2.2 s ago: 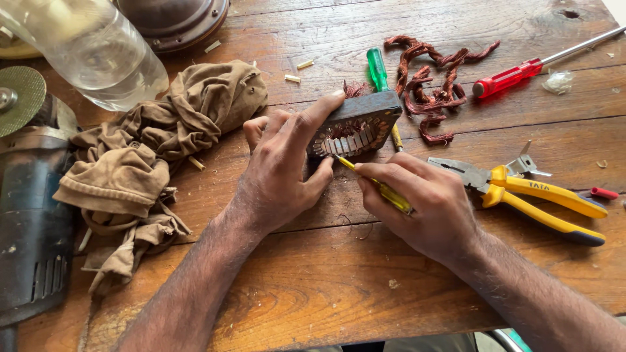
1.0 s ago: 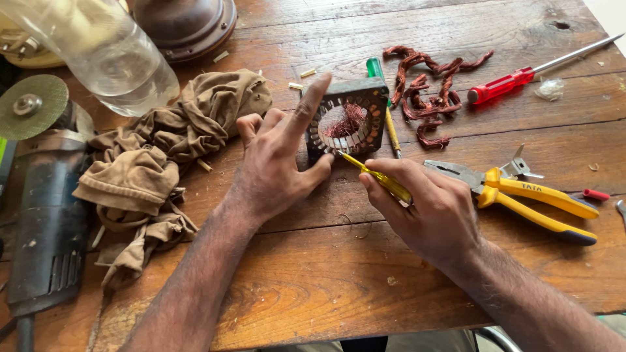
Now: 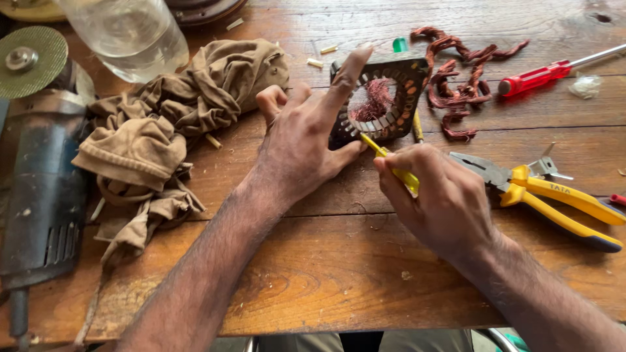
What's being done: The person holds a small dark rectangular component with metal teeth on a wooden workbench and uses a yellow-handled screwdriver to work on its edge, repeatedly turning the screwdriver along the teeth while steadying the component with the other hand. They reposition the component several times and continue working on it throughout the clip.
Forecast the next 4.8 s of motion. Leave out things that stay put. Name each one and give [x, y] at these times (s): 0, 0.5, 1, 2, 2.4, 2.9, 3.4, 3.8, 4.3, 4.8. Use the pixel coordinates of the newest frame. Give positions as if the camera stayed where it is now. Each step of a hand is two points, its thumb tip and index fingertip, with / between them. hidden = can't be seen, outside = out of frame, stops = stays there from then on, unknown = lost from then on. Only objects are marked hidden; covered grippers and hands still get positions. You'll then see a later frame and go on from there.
left hand: [367, 151]/[356, 54] [366, 153]/[358, 55] [371, 157]/[355, 56] [360, 148]/[366, 58] [364, 150]/[370, 64] [365, 154]/[370, 83] [367, 142]/[359, 129] [344, 113]/[341, 113] [343, 119]/[331, 124] [336, 104]/[328, 114]
right hand: [377, 169]/[393, 167] [387, 168]/[407, 168] [399, 166]/[418, 168] [394, 166]/[411, 168] [396, 160]/[411, 155] [408, 147]/[427, 149] [412, 149]/[431, 151] [408, 145]/[428, 144] [410, 143]/[430, 137] [383, 164]/[401, 146]

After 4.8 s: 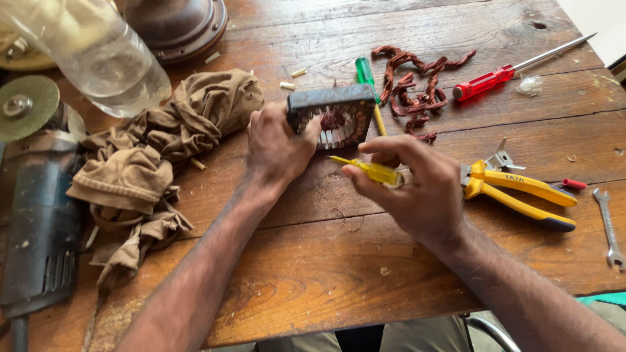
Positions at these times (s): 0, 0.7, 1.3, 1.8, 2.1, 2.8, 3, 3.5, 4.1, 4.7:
left hand: [311, 121]/[305, 130] [322, 131]/[317, 110] [321, 131]/[315, 122] [321, 131]/[319, 123] [324, 130]/[319, 125] [317, 154]/[296, 75] [324, 154]/[296, 76] [325, 154]/[299, 74] [322, 151]/[302, 82] [326, 146]/[303, 81]
right hand: [353, 171]/[368, 153] [342, 172]/[336, 136] [327, 152]/[332, 145] [328, 157]/[333, 144] [326, 158]/[340, 146] [361, 141]/[358, 141] [347, 162]/[346, 152] [344, 163]/[341, 157] [337, 168]/[336, 150] [336, 168]/[327, 149]

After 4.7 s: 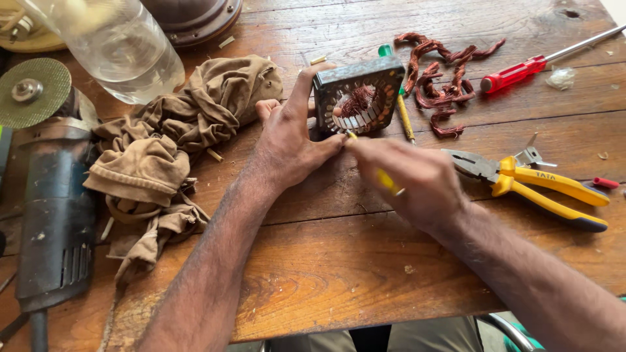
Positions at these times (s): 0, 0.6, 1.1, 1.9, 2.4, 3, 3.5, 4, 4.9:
left hand: [345, 137]/[324, 69] [348, 137]/[332, 70] [347, 138]/[336, 76] [343, 135]/[341, 86] [332, 149]/[326, 85] [347, 152]/[334, 118] [342, 119]/[334, 113] [337, 114]/[322, 110] [350, 139]/[336, 128]
right hand: [359, 161]/[350, 142] [358, 165]/[348, 148] [360, 145]/[382, 143] [356, 141]/[354, 127] [351, 146]/[363, 122] [353, 139]/[356, 118] [362, 124]/[365, 113] [359, 130]/[362, 115] [364, 135]/[364, 118]

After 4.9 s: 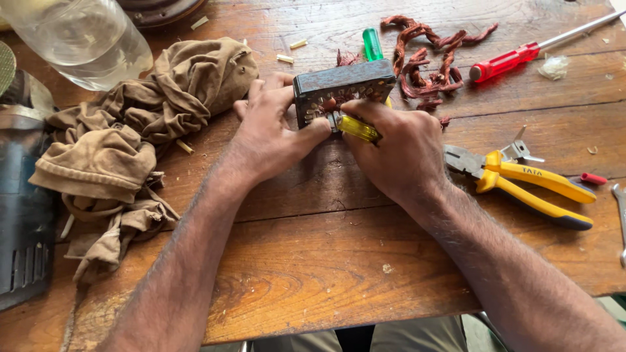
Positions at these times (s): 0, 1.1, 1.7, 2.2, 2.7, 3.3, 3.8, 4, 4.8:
left hand: [332, 131]/[319, 118] [328, 122]/[309, 85] [321, 124]/[303, 54] [323, 124]/[304, 55] [322, 125]/[300, 65] [323, 124]/[301, 82] [329, 117]/[304, 78] [334, 114]/[305, 80] [332, 97]/[325, 107]
right hand: [346, 126]/[346, 108] [352, 110]/[355, 90] [362, 119]/[355, 109] [353, 143]/[346, 131] [375, 107]/[354, 111] [359, 115]/[348, 109] [356, 108]/[350, 102] [360, 103]/[350, 100] [358, 119]/[351, 110]

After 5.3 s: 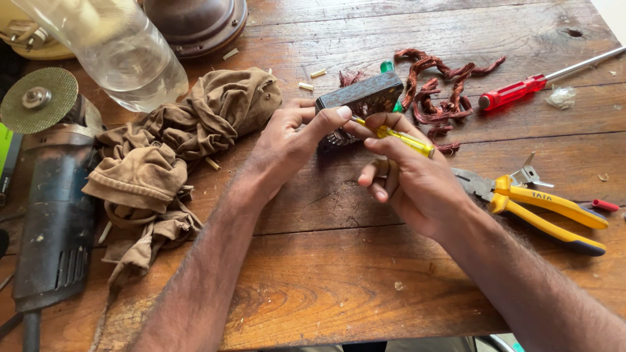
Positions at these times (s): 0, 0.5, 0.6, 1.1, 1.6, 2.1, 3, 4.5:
left hand: [340, 115]/[348, 135] [330, 115]/[315, 99] [331, 112]/[316, 116] [337, 107]/[338, 131] [337, 102]/[327, 140] [346, 104]/[347, 127] [342, 152]/[329, 117] [341, 154]/[334, 121]
right hand: [373, 139]/[371, 125] [363, 146]/[358, 131] [364, 144]/[361, 131] [363, 148]/[360, 135] [361, 141]/[360, 125] [363, 143]/[359, 134] [364, 165]/[371, 151] [363, 164]/[359, 153]

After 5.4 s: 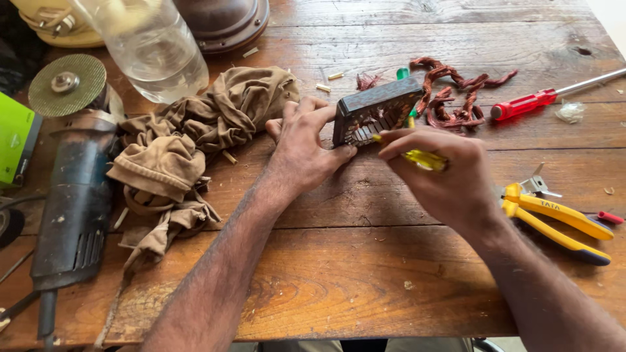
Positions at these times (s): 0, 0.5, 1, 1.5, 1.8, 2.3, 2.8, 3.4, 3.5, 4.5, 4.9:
left hand: [361, 155]/[350, 126] [361, 147]/[342, 124] [362, 133]/[344, 127] [366, 124]/[344, 124] [367, 125]/[348, 128] [368, 121]/[354, 134] [358, 123]/[342, 141] [364, 116]/[354, 127] [364, 113]/[352, 125] [347, 107]/[338, 131] [349, 107]/[337, 128]
right hand: [387, 157]/[384, 153] [396, 148]/[390, 138] [394, 143]/[390, 133] [383, 144]/[385, 134] [381, 144]/[383, 133] [386, 138]/[380, 126] [378, 138]/[373, 126] [383, 150]/[385, 145] [384, 149]/[385, 146] [385, 152]/[381, 145] [390, 145]/[388, 140]

